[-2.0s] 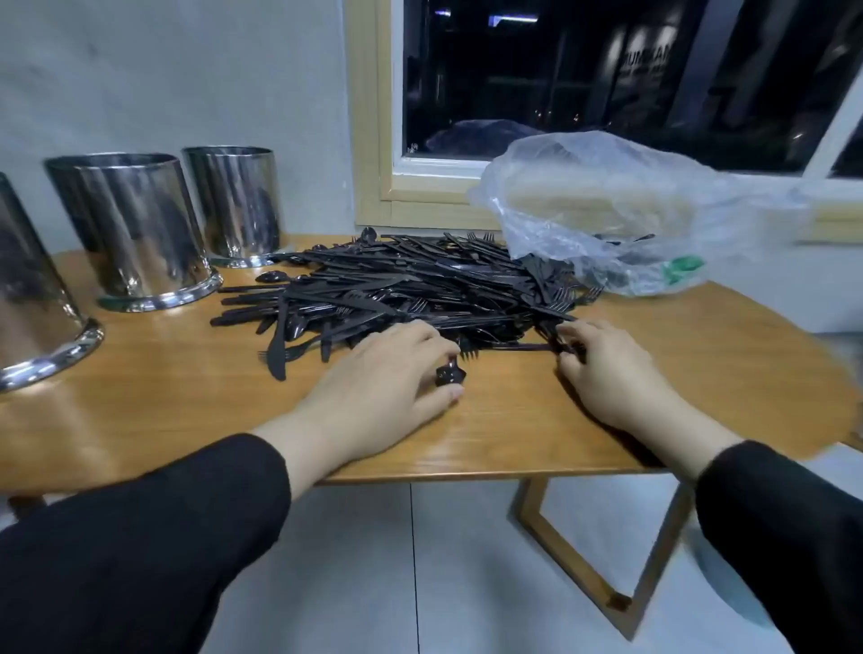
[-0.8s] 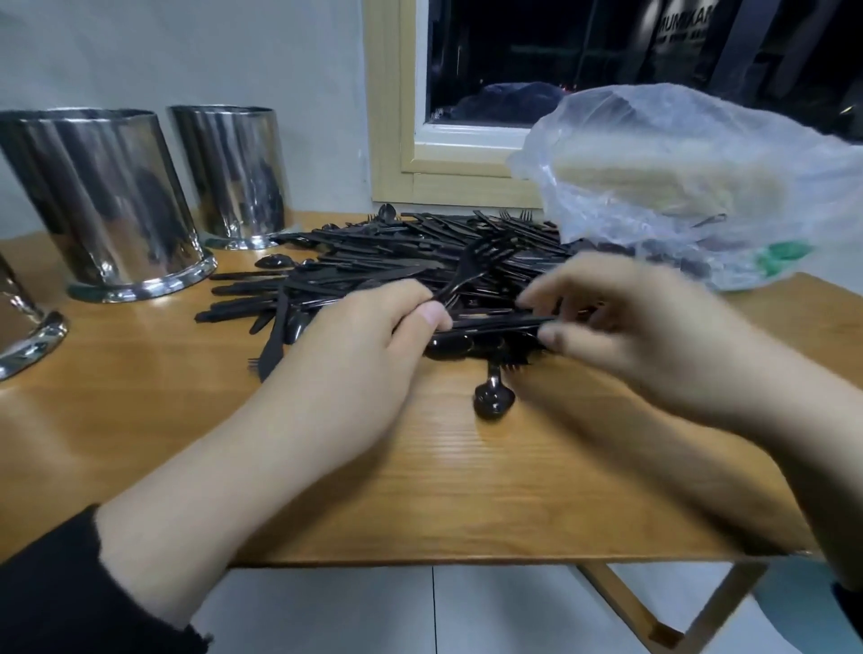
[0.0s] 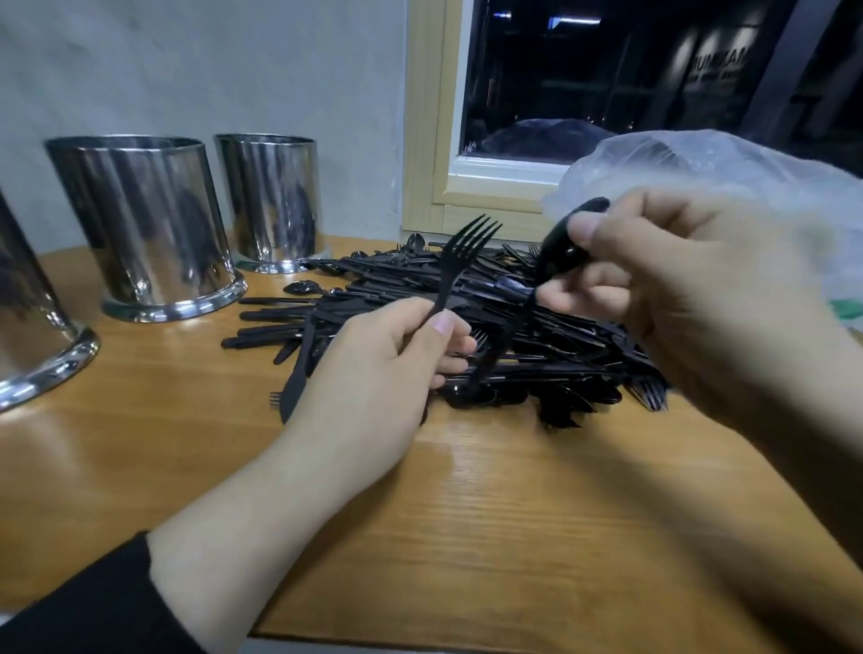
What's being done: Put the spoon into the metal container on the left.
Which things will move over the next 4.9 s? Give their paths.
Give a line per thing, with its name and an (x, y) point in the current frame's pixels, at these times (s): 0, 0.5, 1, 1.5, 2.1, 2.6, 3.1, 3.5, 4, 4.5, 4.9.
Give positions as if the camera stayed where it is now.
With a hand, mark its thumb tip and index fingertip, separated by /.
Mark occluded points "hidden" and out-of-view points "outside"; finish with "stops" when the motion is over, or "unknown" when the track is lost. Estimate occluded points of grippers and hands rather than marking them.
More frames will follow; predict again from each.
black plastic fork: (449, 276) (387, 279) (390, 283) (376, 265) (398, 282) (382, 286) (415, 310) (273, 273) (252, 277) (258, 277) (353, 269)
black plastic spoon: (533, 297) (436, 283) (417, 289) (408, 260) (425, 277) (417, 290) (445, 316) (318, 283) (294, 290) (311, 279) (382, 274)
black plastic spoon: hidden (458, 380) (465, 376) (485, 322) (447, 287) (436, 293) (452, 318) (320, 283) (293, 289) (310, 278) hidden
black plastic fork: hidden hidden hidden hidden (374, 411) (374, 411) (374, 411) (374, 411) (355, 433) (383, 320) (398, 308)
left hand: (436, 316)/(475, 340) (392, 295)/(410, 330) (385, 313)/(409, 332) (380, 294)/(405, 315) (397, 308)/(402, 357) (393, 314)/(397, 352) (415, 332)/(441, 364) (287, 303)/(289, 337) (274, 315)/(290, 309) (295, 328)/(324, 312) (364, 287)/(407, 299)
right hand: (573, 215)/(606, 250) (487, 334)/(508, 348) (486, 396)/(487, 395) (528, 289)/(536, 299) (483, 251)/(481, 259) (463, 296)/(450, 266) (455, 288)/(457, 279) (409, 371)/(394, 357) (375, 423)/(359, 429) (393, 333)/(399, 333) (407, 303)/(407, 329)

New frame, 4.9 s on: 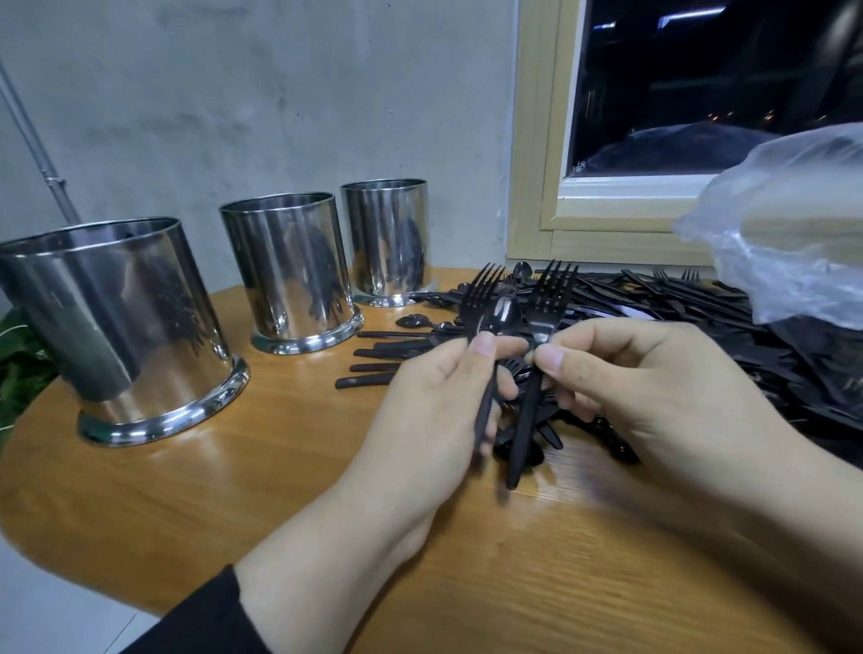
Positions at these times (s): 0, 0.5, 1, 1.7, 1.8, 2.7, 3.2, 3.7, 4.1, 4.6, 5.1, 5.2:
black plastic fork: (475, 313) (503, 327) (506, 339) (509, 368) (509, 369) (476, 353) (507, 368) (494, 361) (472, 354) (485, 354) (523, 376) (528, 377)
black plastic spoon: (503, 317) (534, 317) (576, 350) (578, 340) (584, 343) (552, 316) (594, 354) (586, 344) (558, 330) (569, 326) (614, 361) (618, 361)
black plastic fork: (535, 364) (526, 379) (532, 360) hidden hidden hidden hidden hidden hidden hidden hidden hidden
black plastic spoon: hidden hidden hidden (633, 444) (633, 444) (631, 400) (613, 360) (589, 347) (562, 331) hidden hidden hidden
black plastic spoon: hidden hidden hidden hidden hidden (637, 445) (637, 445) (637, 445) (625, 438) (654, 384) (632, 363) (633, 363)
left hand: (487, 333)/(531, 344) (535, 352)/(577, 375) (549, 347)/(546, 395) (543, 381)/(560, 405) (543, 380)/(564, 403) (489, 393)/(507, 421) (534, 391)/(523, 449) (522, 382)/(557, 401) (504, 370)/(535, 389) (514, 369)/(536, 398) (553, 391)/(596, 418) (569, 399)/(576, 458)
right hand: (537, 352)/(537, 381) (534, 365)/(509, 386) (586, 324)/(572, 334) (658, 452)/(652, 435) (675, 487)/(649, 451) (692, 339)/(674, 335) (691, 340)/(661, 313) (650, 356)/(665, 364) (645, 464)/(642, 453) (711, 315)/(705, 325) (678, 318)/(662, 320) (675, 325)/(666, 321)

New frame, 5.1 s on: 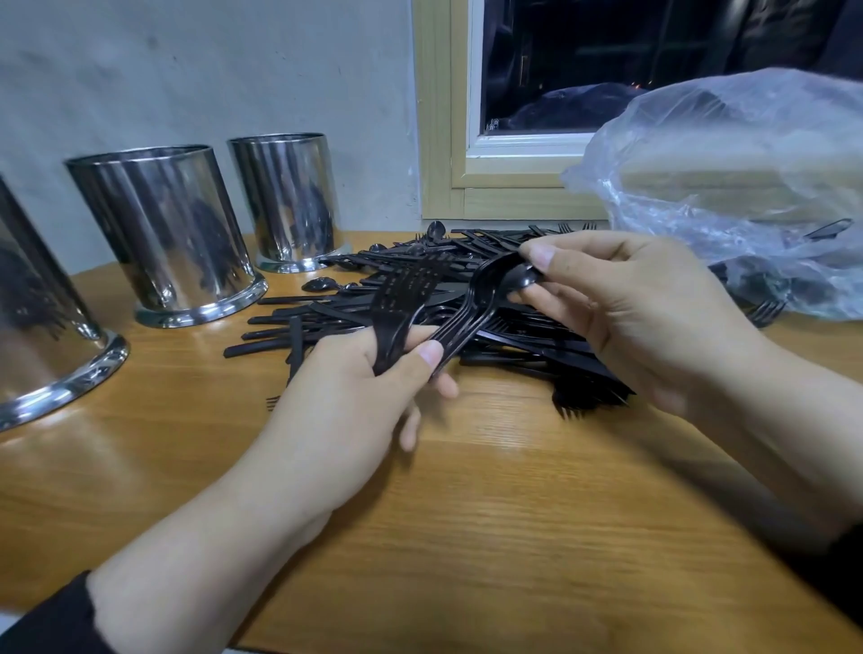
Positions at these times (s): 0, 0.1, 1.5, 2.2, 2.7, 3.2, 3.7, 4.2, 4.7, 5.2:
black plastic fork: (394, 321) (398, 321) (377, 313) (370, 309) (417, 323) (411, 320) (355, 297) (346, 288) (279, 272) outside
black plastic spoon: (479, 299) (482, 299) (471, 301) (437, 292) (469, 280) (474, 295) (445, 277) (392, 235) (368, 220) (87, 146)
black plastic spoon: (494, 299) (493, 299) (474, 301) hidden hidden hidden hidden hidden hidden hidden
black plastic fork: hidden hidden (584, 370) (580, 324) (514, 316) (444, 309) (394, 278) hidden hidden hidden
left hand: (427, 334)/(462, 355) (439, 340)/(447, 395) (420, 341)/(446, 314) (402, 338)/(425, 333) (443, 340)/(486, 335) (452, 345)/(480, 349) (408, 327)/(438, 329) (366, 288)/(403, 309) (337, 285)/(349, 319) outside
right hand: (537, 255)/(526, 258) (534, 261)/(527, 258) (550, 351)/(553, 336) (547, 334)/(565, 339) (557, 239)/(595, 266) (521, 274)/(509, 318) (512, 384)/(503, 362) (518, 301)/(504, 298) (311, 206)/(347, 181) (94, 79)/(71, 81)

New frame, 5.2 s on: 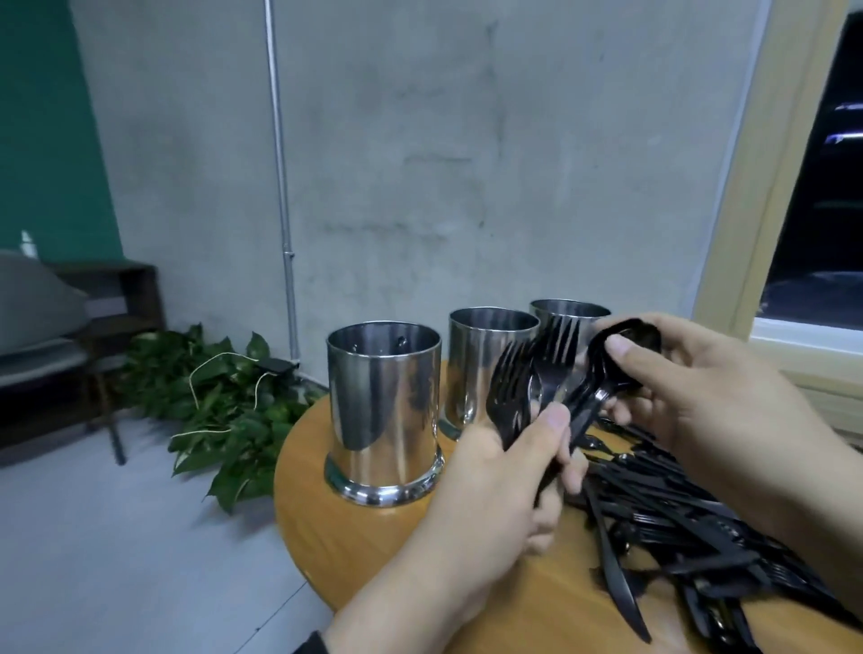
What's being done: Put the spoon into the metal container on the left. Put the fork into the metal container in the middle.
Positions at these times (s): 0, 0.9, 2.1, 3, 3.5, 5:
black plastic fork: (512, 405) (270, 320) (566, 387) (552, 241) (493, 314) (509, 313)
black plastic spoon: (600, 384) (377, 324) (410, 334) stops
left hand: (557, 406)/(566, 463) (322, 315)/(304, 377) (605, 363)/(643, 425) (528, 311)/(535, 304) (492, 338)/(495, 309) (678, 469)/(690, 465)
right hand: (613, 343)/(590, 338) (356, 303)/(366, 293) (598, 332)/(577, 331) (554, 206)/(544, 209) (481, 288)/(482, 281) (750, 571)/(727, 551)

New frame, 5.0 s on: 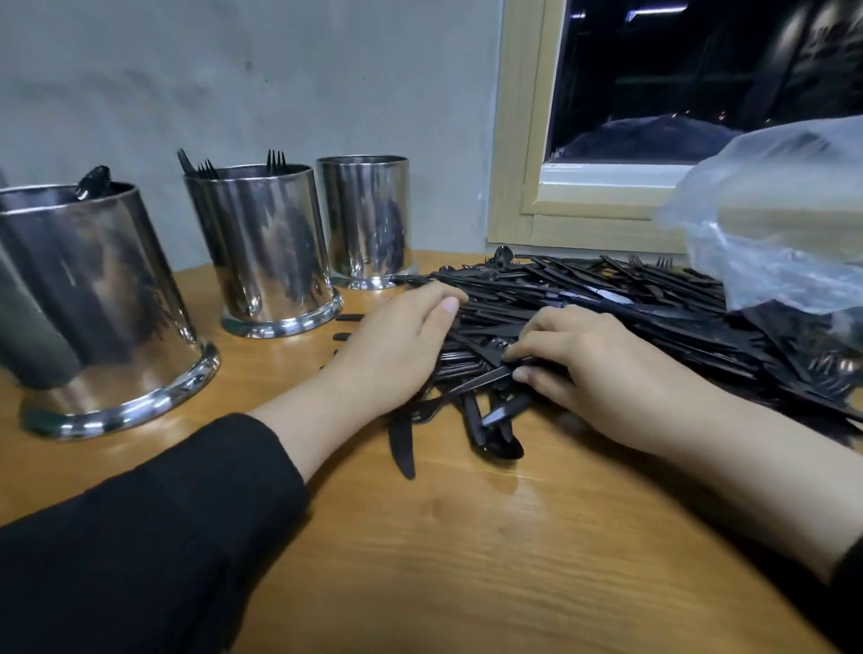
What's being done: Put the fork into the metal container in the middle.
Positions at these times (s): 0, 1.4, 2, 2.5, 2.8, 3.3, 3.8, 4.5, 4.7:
black plastic fork: hidden (447, 274) (338, 294) (358, 271) (357, 288) (295, 277) (281, 250) (384, 300) (399, 300)
black plastic knife: hidden (498, 367) (467, 358) (439, 357) (381, 322) (316, 294) (319, 276) (403, 345) (411, 348)
black plastic knife: (402, 438) (402, 438) (402, 438) (402, 438) (402, 438) (368, 402) (367, 389) (414, 339) (418, 348)
left hand: (451, 296)/(469, 293) (434, 258)/(435, 270) (344, 296)/(361, 316) (345, 294)/(366, 339) (349, 301)/(376, 337) (288, 289)/(333, 331) (288, 284)/(300, 341) (379, 329)/(398, 370) (386, 334)/(392, 380)
right hand: (512, 375)/(500, 364) (545, 305)/(548, 306) (506, 388)/(507, 353) (502, 355)/(509, 362) (400, 328)/(402, 316) (375, 430)/(387, 419) (401, 379)/(397, 381) (421, 306)/(422, 289) (434, 320)/(428, 308)

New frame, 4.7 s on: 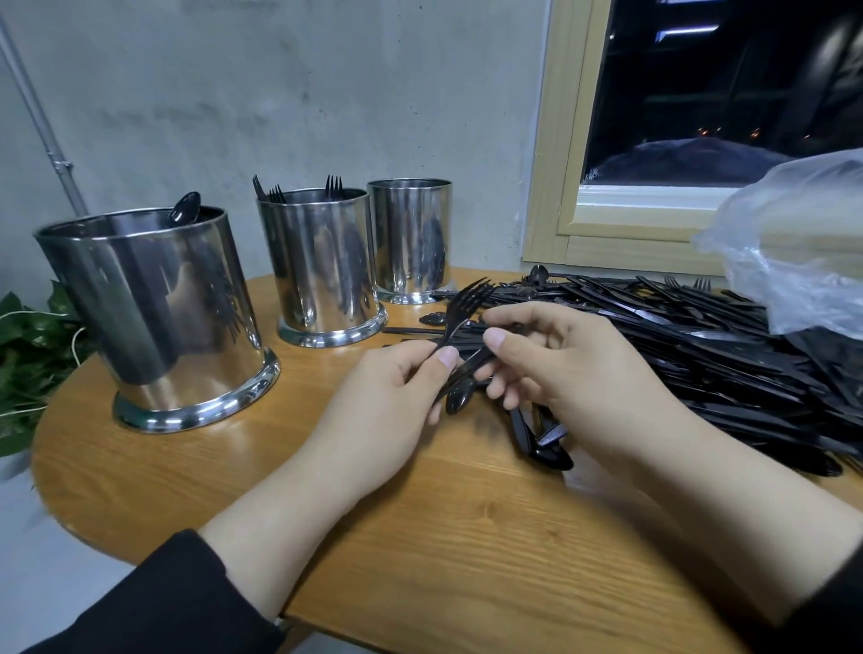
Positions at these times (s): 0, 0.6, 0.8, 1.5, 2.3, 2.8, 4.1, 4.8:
black plastic fork: (457, 317) (447, 306) (459, 283) (473, 271) (539, 303) (468, 275) (522, 302) (471, 277)
black plastic fork: hidden hidden hidden (542, 314) (527, 330) (472, 278) hidden hidden
black plastic fork: hidden hidden hidden hidden hidden (497, 368) (532, 305) (473, 277)
left hand: (445, 348)/(448, 390) (443, 330)/(466, 364) (457, 319)/(484, 353) (466, 313)/(496, 325) (523, 313)/(557, 358) (469, 304)/(495, 337) (536, 339)/(545, 368) (471, 307)/(501, 328)
right hand: (491, 336)/(484, 325) (549, 319)/(543, 309) (564, 366)/(519, 333) (559, 314)/(542, 303) (557, 289)/(566, 303) (534, 360)/(494, 328) (562, 277)/(563, 285) (581, 363)/(558, 349)

